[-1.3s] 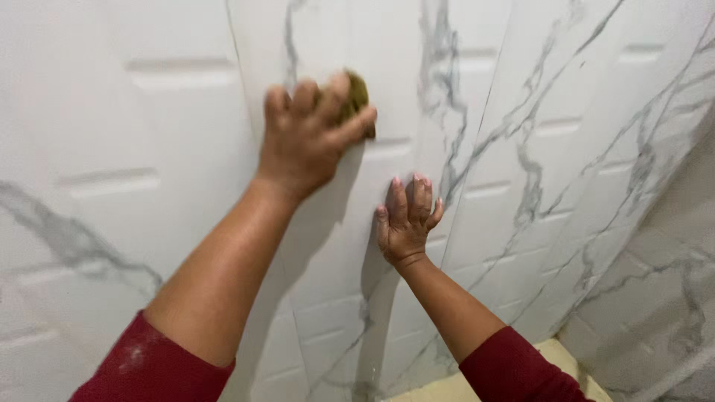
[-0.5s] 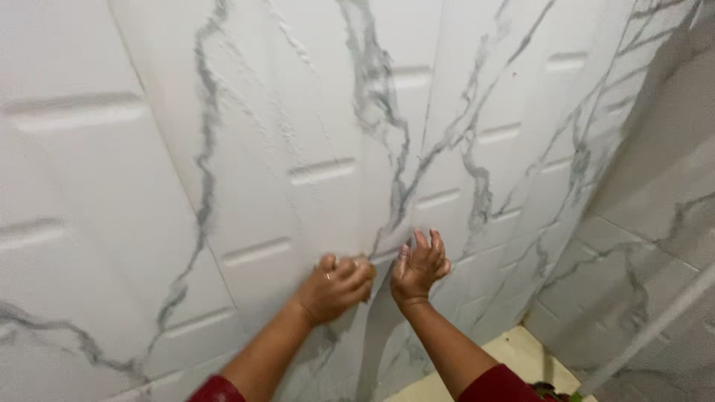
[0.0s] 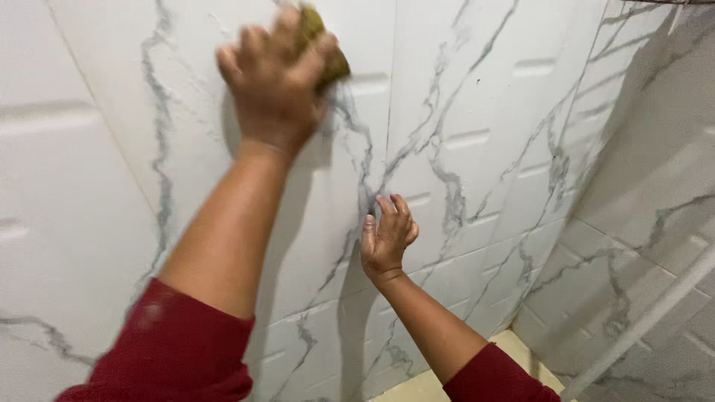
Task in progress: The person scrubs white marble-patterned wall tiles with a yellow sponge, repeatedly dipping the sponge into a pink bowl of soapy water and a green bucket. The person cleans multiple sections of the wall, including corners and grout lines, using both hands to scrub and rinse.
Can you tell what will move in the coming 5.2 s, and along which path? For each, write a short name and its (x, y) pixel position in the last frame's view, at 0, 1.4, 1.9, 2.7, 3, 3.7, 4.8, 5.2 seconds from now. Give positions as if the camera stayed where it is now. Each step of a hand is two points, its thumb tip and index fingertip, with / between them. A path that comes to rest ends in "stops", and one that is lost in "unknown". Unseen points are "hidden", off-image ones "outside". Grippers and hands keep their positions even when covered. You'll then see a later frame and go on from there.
yellow-green sponge: (318, 47) (385, 71) (380, 225) (395, 167) (388, 224) (415, 174) (447, 133) (440, 215)
left hand: (324, 69)/(328, 44) (327, 129)/(322, 90) (327, 132)/(325, 91) (353, 170)/(367, 136) (354, 170)/(368, 141) (352, 170)/(367, 144) (381, 165)/(394, 140) (421, 167)/(437, 134)
right hand: (369, 219)/(380, 200) (378, 98)/(402, 57) (375, 242)/(381, 225) (381, 182)/(397, 171) (377, 238)/(390, 223) (405, 204)/(421, 180) (434, 151)/(448, 136) (436, 227)/(442, 216)

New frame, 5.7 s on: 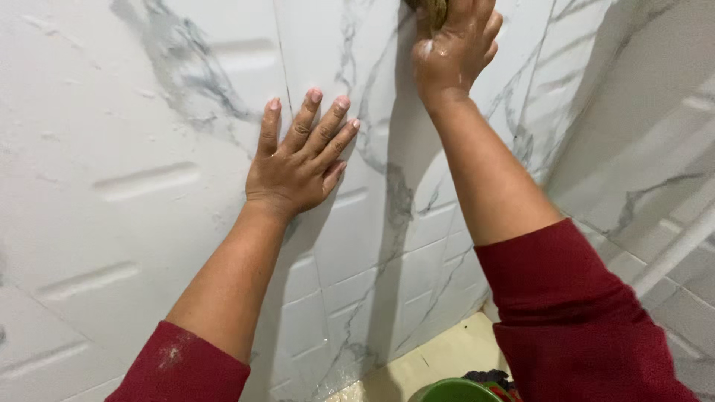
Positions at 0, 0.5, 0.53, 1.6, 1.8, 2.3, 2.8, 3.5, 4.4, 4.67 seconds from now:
yellow-green sponge: (430, 10) (429, 133) (428, 144) (457, 47) (502, 102) (432, 179) (291, 212) (72, 296) (134, 314) (47, 275)
left hand: (343, 156)/(355, 118) (347, 157)/(358, 117) (347, 158)/(358, 118) (345, 160)/(359, 116) (346, 161)/(359, 117) (346, 164)/(358, 122) (269, 237)/(274, 200) (83, 306)/(29, 284) (136, 327)/(150, 310) (55, 285)/(66, 276)
right hand: (433, 41)/outside (418, 163)/(435, 136) (416, 175)/(433, 148) (449, 87)/(469, 36) (487, 103)/(525, 95) (411, 179)/(444, 174) (267, 232)/(283, 220) (92, 315)/(91, 273) (130, 188)/(98, 153) (129, 192)/(95, 155)

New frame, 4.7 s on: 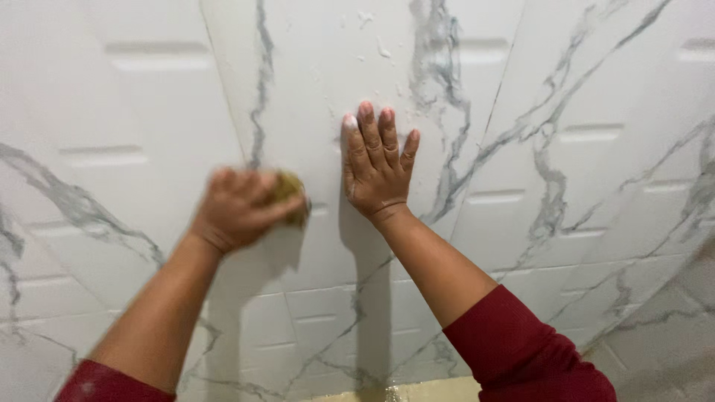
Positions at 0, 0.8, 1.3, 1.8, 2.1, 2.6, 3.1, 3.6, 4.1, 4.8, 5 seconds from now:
yellow-green sponge: (286, 197) (259, 254) (210, 210) (348, 275) (388, 300) (500, 383) outside outside outside hidden hidden
left hand: (287, 205)/(298, 200) (259, 267)/(273, 259) (227, 225)/(217, 203) (349, 285)/(358, 274) (384, 315)/(396, 299) outside/(510, 382) outside outside outside unknown
right hand: (356, 147)/(352, 114) (314, 172)/(302, 143) (313, 259)/(306, 237) (404, 290)/(403, 265) (445, 318)/(446, 291) outside/(580, 389) outside outside unknown

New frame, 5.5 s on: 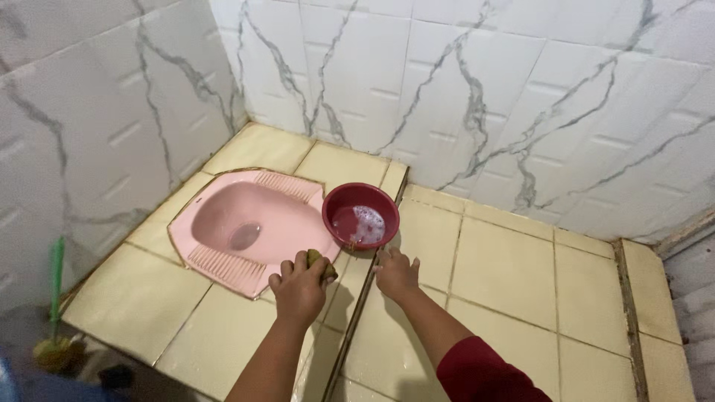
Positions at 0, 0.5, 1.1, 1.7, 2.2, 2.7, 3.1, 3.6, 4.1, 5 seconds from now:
yellow-green sponge: (320, 266) (297, 259) (262, 301) outside outside hidden hidden hidden hidden hidden
dark pink plastic bowl: (361, 218) (363, 222) (302, 292) outside outside hidden hidden hidden hidden hidden
left hand: (328, 279)/(326, 267) (302, 271)/(304, 264) (275, 316)/(270, 295) outside outside unknown
right hand: (376, 271)/(381, 253) (363, 247)/(370, 247) (336, 282)/(333, 273) outside outside unknown

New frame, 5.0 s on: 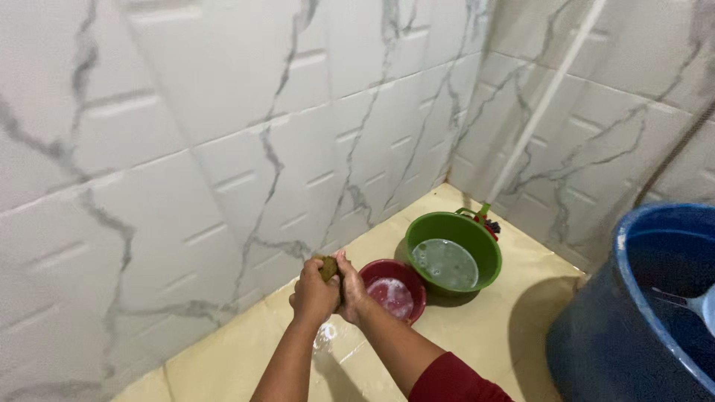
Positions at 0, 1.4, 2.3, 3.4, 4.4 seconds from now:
yellow-green sponge: (328, 269) outside (84, 104) (112, 63) outside
left hand: (336, 279)/(317, 263) (12, 153)/outside (99, 124)/(110, 111) (128, 81)/(130, 70) outside
right hand: (344, 251)/(319, 263) (108, 152)/(141, 117) outside (120, 7)/outside (117, 8)/outside

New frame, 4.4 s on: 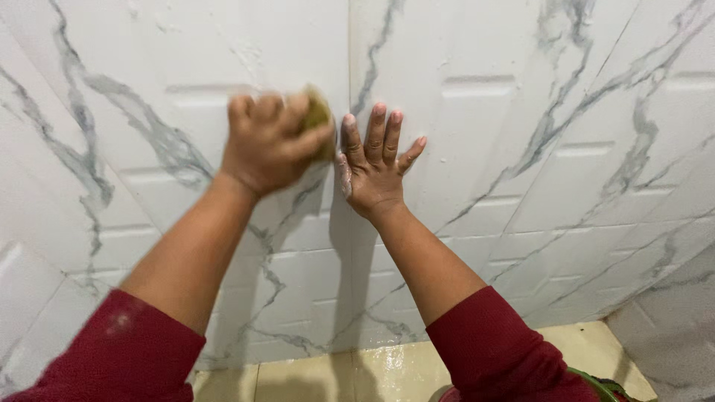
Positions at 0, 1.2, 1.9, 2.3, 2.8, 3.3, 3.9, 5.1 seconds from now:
yellow-green sponge: (314, 119) (281, 163) (258, 273) (256, 274) (186, 276) (133, 145) (196, 254) (130, 271)
left hand: (323, 141)/(326, 134) (293, 179)/(287, 160) (271, 267)/(250, 248) (247, 261)/(229, 255) (148, 285)/(166, 268) (130, 261)/(101, 239) (127, 269)/(100, 244) (84, 309)/(52, 285)
right hand: (343, 154)/(351, 117) (342, 159)/(350, 125) (327, 182)/(351, 144) (278, 233)/(290, 211) (167, 287)/(206, 235) (168, 183)/(154, 107) (216, 264)/(179, 268) (141, 290)/(131, 289)

